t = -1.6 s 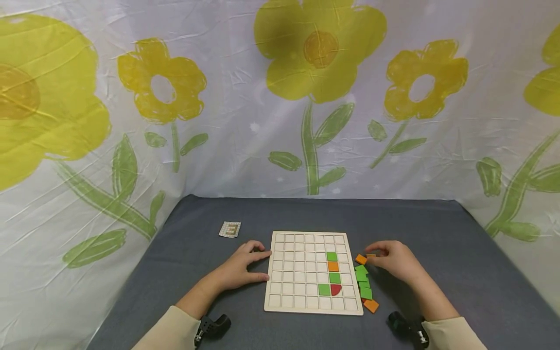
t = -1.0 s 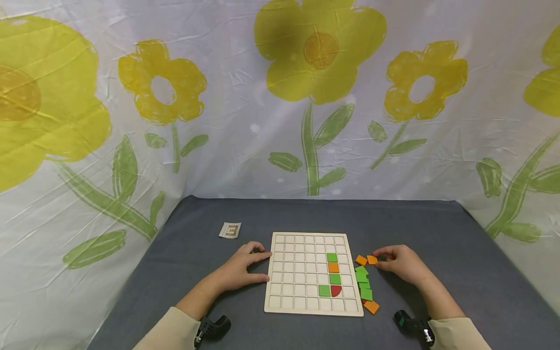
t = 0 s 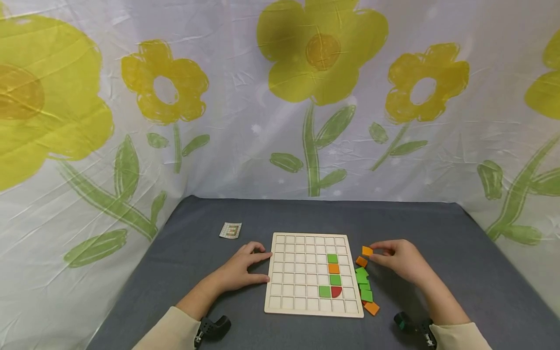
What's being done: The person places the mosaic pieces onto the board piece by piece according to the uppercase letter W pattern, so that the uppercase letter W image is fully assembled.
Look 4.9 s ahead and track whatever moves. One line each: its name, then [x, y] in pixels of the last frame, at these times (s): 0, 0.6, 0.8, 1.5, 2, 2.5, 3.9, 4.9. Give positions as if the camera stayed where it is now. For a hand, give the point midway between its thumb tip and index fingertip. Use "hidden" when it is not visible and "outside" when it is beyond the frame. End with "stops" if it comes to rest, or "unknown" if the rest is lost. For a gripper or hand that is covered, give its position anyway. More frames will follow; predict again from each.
orange square tile: [367, 251] [344, 257] [337, 260] [315, 285] [312, 293] stops
right hand: [361, 251] [338, 258] [331, 261] [310, 285] [307, 292] [306, 289] [339, 260] [353, 275]

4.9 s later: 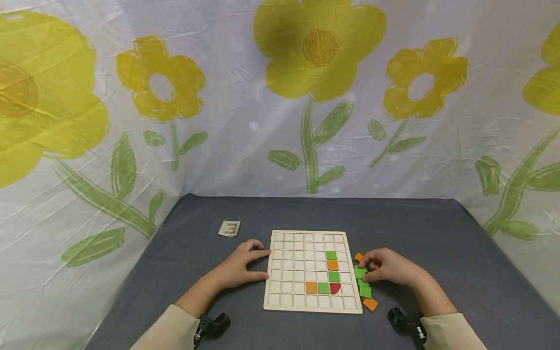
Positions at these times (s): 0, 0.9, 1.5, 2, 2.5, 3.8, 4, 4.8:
green square tile: [361, 274] [348, 256] [326, 258] [314, 269] [311, 275] stops
right hand: [352, 272] [341, 256] [319, 259] [307, 269] [304, 273] [341, 245] [347, 246] [352, 256]

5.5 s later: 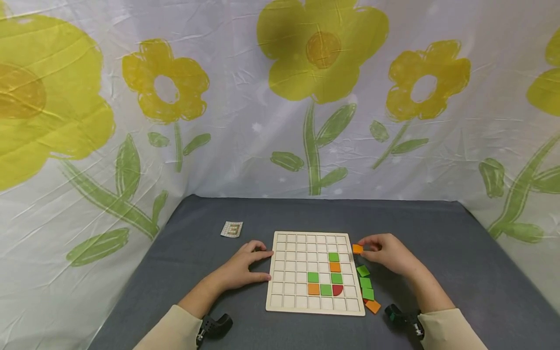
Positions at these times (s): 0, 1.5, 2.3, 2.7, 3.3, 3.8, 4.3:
orange square tile: [357, 249] [312, 265] stops
green square tile: [363, 271] hidden hidden hidden [363, 271] [363, 268] [361, 255]
right hand: [350, 247] [306, 263] [308, 261] [328, 255] [355, 266] [356, 266] [355, 254]

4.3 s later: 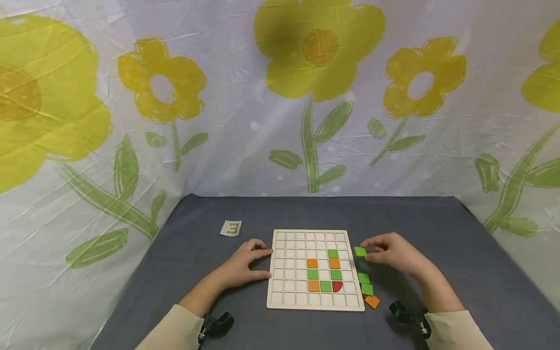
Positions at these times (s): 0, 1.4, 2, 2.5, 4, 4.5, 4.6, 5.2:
green square tile: [360, 252] [300, 280] [301, 287] stops
green square tile: [367, 289] [367, 289] [367, 289] [367, 289] [371, 281] [372, 276] stops
right hand: [354, 251] [295, 280] [295, 289] [296, 284] [365, 279] [363, 281] [362, 286] [360, 291]

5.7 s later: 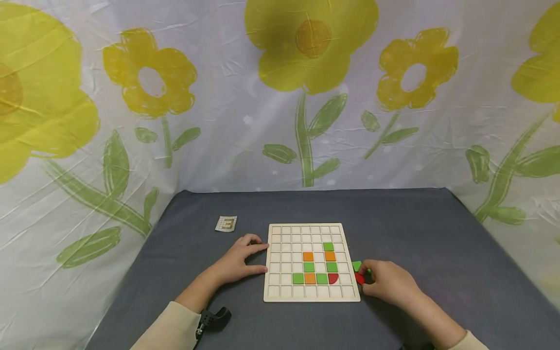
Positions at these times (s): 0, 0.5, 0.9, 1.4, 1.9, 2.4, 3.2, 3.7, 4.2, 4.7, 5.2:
red quarter-circle tile: [360, 278] [363, 273] [347, 264] [318, 261] [293, 270] [285, 279] stops
right hand: [355, 280] [359, 276] [344, 266] [316, 262] [292, 271] [283, 279] [284, 277] [308, 268] [339, 264] [361, 269] [363, 270]

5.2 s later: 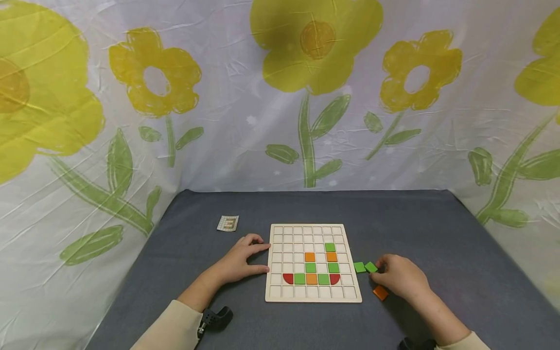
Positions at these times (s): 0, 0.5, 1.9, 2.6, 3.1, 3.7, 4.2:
green square tile: [371, 267] [360, 259] [289, 265] stops
right hand: [365, 271] [356, 262] [286, 265] [285, 265] [303, 263] [349, 270] [371, 290]

